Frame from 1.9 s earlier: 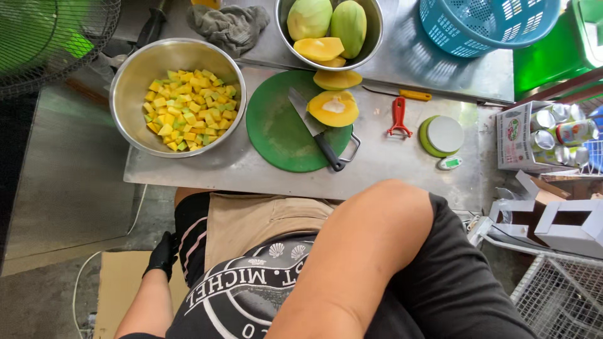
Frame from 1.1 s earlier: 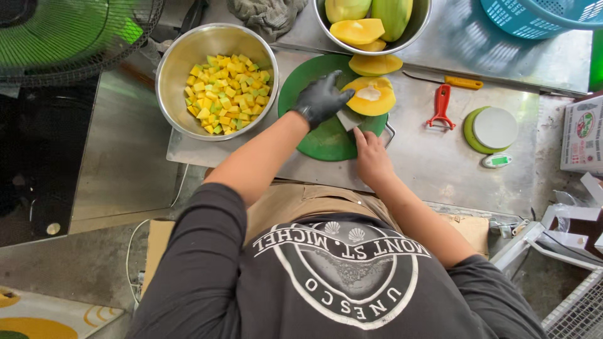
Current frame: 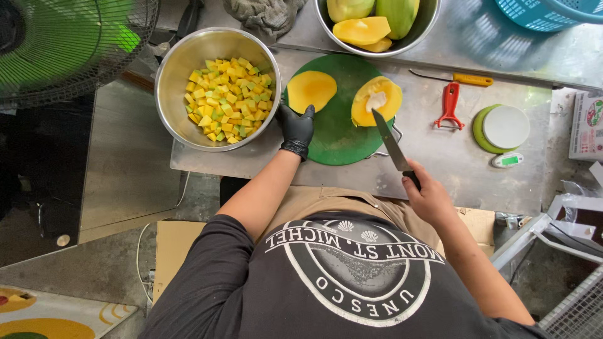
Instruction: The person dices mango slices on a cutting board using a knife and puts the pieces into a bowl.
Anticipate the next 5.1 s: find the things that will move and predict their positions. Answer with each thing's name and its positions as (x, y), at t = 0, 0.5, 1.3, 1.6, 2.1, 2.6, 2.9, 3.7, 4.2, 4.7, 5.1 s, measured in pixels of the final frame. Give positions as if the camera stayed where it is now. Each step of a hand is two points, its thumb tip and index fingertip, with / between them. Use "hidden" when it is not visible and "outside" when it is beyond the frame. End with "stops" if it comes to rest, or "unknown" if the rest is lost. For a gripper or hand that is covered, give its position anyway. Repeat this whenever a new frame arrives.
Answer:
large black-handled knife: (394, 149) (412, 152) (399, 134) (397, 134) (387, 120) (377, 115) (391, 104) (373, 125) (376, 119) (367, 119) (363, 123)
mango half with seed: (376, 101) (372, 102) (351, 116) (347, 119) (356, 111) (354, 107) (351, 106) (343, 124) (361, 107) (361, 109) (351, 114)
left hand: (315, 107)/(295, 93) (374, 100)/(368, 80) (349, 118)/(340, 98) (344, 127)/(340, 103) (351, 119)/(343, 109) (348, 119)/(343, 110) (343, 117)/(337, 109) (336, 143)/(336, 122) (349, 123)/(342, 111) (347, 127)/(340, 114) (345, 131)/(336, 117)
right hand: (405, 181)/(407, 160) (413, 175)/(426, 148) (401, 161)/(399, 151) (399, 160)/(397, 152) (400, 154)/(405, 146) (396, 149)/(407, 147) (404, 144)/(412, 139) (385, 155)/(392, 154) (391, 151)/(401, 152) (379, 141)/(388, 140) (370, 141)/(381, 142)

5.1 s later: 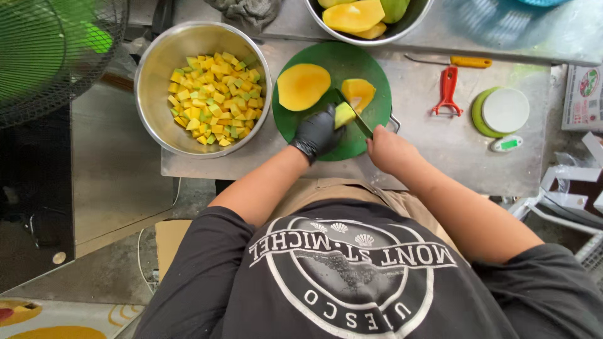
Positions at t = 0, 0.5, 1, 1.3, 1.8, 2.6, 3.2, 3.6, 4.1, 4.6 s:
large black-handled knife: (359, 120) (364, 121) (352, 123) (361, 132) (364, 113) (325, 161) (317, 149) (379, 142) (359, 143) (342, 140)
mango half with seed: (344, 115) (322, 124) (310, 119) (313, 119) (330, 125) (348, 130) (345, 136) (336, 145) (333, 168) (335, 177)
left hand: (341, 127)/(330, 112) (319, 121)/(316, 114) (309, 131)/(296, 108) (313, 133)/(298, 107) (304, 108)/(330, 106) (328, 125)/(355, 127) (327, 128)/(348, 130) (317, 123)/(342, 125) (329, 142)/(351, 151) (343, 170)/(353, 157)
right hand: (367, 138)/(379, 138) (378, 147)/(382, 147) (366, 152)/(373, 147) (375, 157)/(382, 153) (385, 157)/(376, 141) (356, 190)/(353, 150) (348, 181)/(343, 142) (395, 178)/(364, 162) (383, 166)/(378, 177) (365, 164)/(363, 172)

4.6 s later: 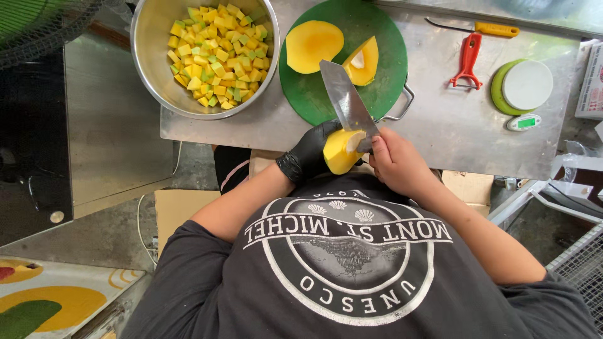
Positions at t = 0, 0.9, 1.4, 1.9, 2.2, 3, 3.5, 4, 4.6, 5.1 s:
large black-handled knife: (351, 111) (335, 127) (332, 118) (303, 116) (314, 101) (482, 9) outside (464, 47) (446, 114) (418, 117)
mango half with seed: (342, 151) (303, 84) (318, 91) (334, 111) (353, 100) (296, 117) (253, 150) (328, 30) (345, 38) (345, 38)
pointed mango wedge: (362, 62) (362, 62) (362, 62) (362, 62) (362, 62) (362, 62) (362, 62) (362, 62) (371, 78) (363, 87)
left hand: (351, 143)/(362, 131) (297, 81)/(327, 68) (301, 91)/(327, 77) (309, 124)/(299, 103) (315, 110)/(314, 91) (291, 92)/(320, 77) (274, 127)/(286, 117) (334, 21)/outside (358, 85)/(370, 61) (364, 90)/(360, 71)
right hand: (375, 138)/(372, 147) (371, 157)/(359, 133) (369, 152)/(357, 126) (344, 139)/(333, 103) (344, 131)/(338, 88) (523, 3)/(464, 31) outside (491, 40)/(441, 48) (466, 116)/(429, 111) (430, 124)/(411, 133)

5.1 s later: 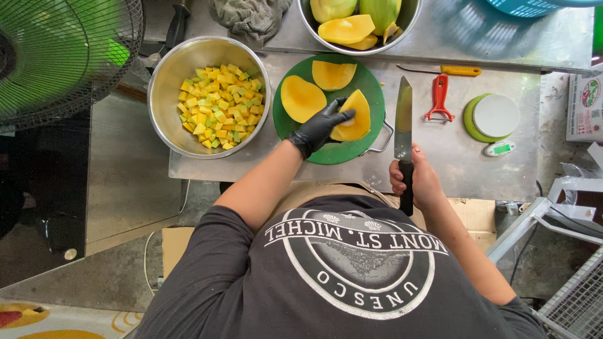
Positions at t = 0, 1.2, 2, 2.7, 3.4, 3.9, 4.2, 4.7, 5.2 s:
large black-handled knife: (403, 141) (332, 138) (374, 130) (358, 129) (368, 112) (439, 8) (412, 71) (430, 134) (409, 137)
mango half with seed: (334, 74) (334, 74) (334, 74) (334, 74) (334, 74) (334, 74) (334, 74) (334, 74) (341, 62)
pointed mango wedge: (352, 118) (357, 127) (346, 149) (342, 155) (338, 132) (320, 126) (337, 139) (377, 83) (377, 83)
left hand: (355, 122)/(351, 107) (340, 120)/(360, 118) (340, 125)/(355, 125) (346, 136)/(360, 136) (329, 122)/(335, 103) (311, 115)/(328, 108) (341, 134)/(339, 117) (348, 112)/(325, 66) (350, 89)/(315, 44)
right hand: (415, 146)/(399, 155) (358, 168)/(353, 130) (392, 152)/(384, 152) (377, 150)/(373, 155) (351, 127)/(358, 114) (426, 22)/(434, 19) (405, 80)/(409, 79) (427, 146)/(426, 138) (409, 149)/(410, 139)

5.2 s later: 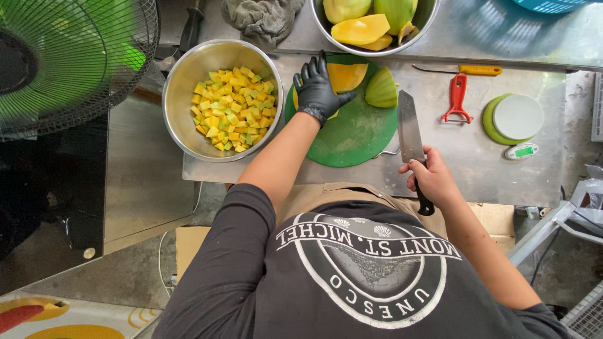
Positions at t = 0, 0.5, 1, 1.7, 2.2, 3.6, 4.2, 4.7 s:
large black-handled knife: (413, 149) (413, 153) (408, 152) (381, 159) (354, 137) (346, 132) (346, 137) (364, 131)
mango half with seed: (346, 76) (364, 90) (307, 137) (313, 129) (322, 135) (322, 119) (322, 140) (318, 143)
flat yellow mango slice: hidden hidden hidden hidden hidden hidden (356, 121) (369, 107)
left hand: (355, 100)/(321, 55) (360, 96)/(359, 72) (314, 132)/(304, 123) (323, 126)/(307, 117) (325, 134)/(328, 130) (336, 126)/(318, 114) (332, 133)/(327, 136) (334, 158)/(333, 127)
right hand: (412, 161)/(413, 150) (413, 172)/(415, 159) (408, 172)/(408, 157) (387, 178)/(385, 165) (369, 164)/(373, 145) (362, 157)/(373, 156) (360, 159)/(369, 154) (376, 156)/(377, 126)

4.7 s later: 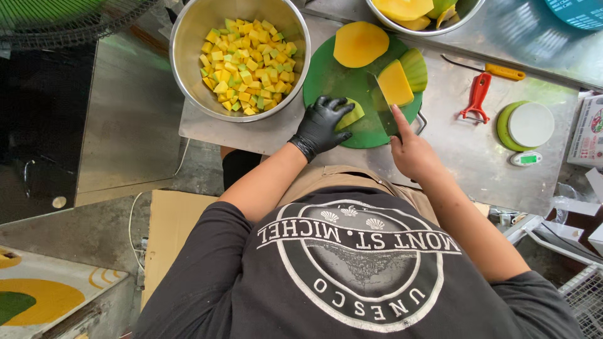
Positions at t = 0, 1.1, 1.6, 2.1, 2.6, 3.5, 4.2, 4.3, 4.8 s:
large black-handled knife: (384, 109) (366, 116) (366, 113) (360, 104) (359, 111) (354, 112) (350, 115) (348, 110) (409, 103)
left hand: (347, 134)/(351, 101) (344, 128)/(339, 88) (344, 127)/(337, 92) (345, 127)/(339, 101) (346, 126)/(340, 104) (342, 126)/(339, 109) (339, 124)/(335, 115) (339, 124)/(335, 115) (341, 118)/(375, 100)
right hand: (394, 139)/(400, 106) (380, 147)/(375, 115) (383, 143)/(377, 112) (376, 138)/(371, 106) (377, 145)/(370, 113) (373, 149)/(366, 116) (369, 152)/(362, 119) (364, 149)/(361, 115) (410, 143)/(426, 106)

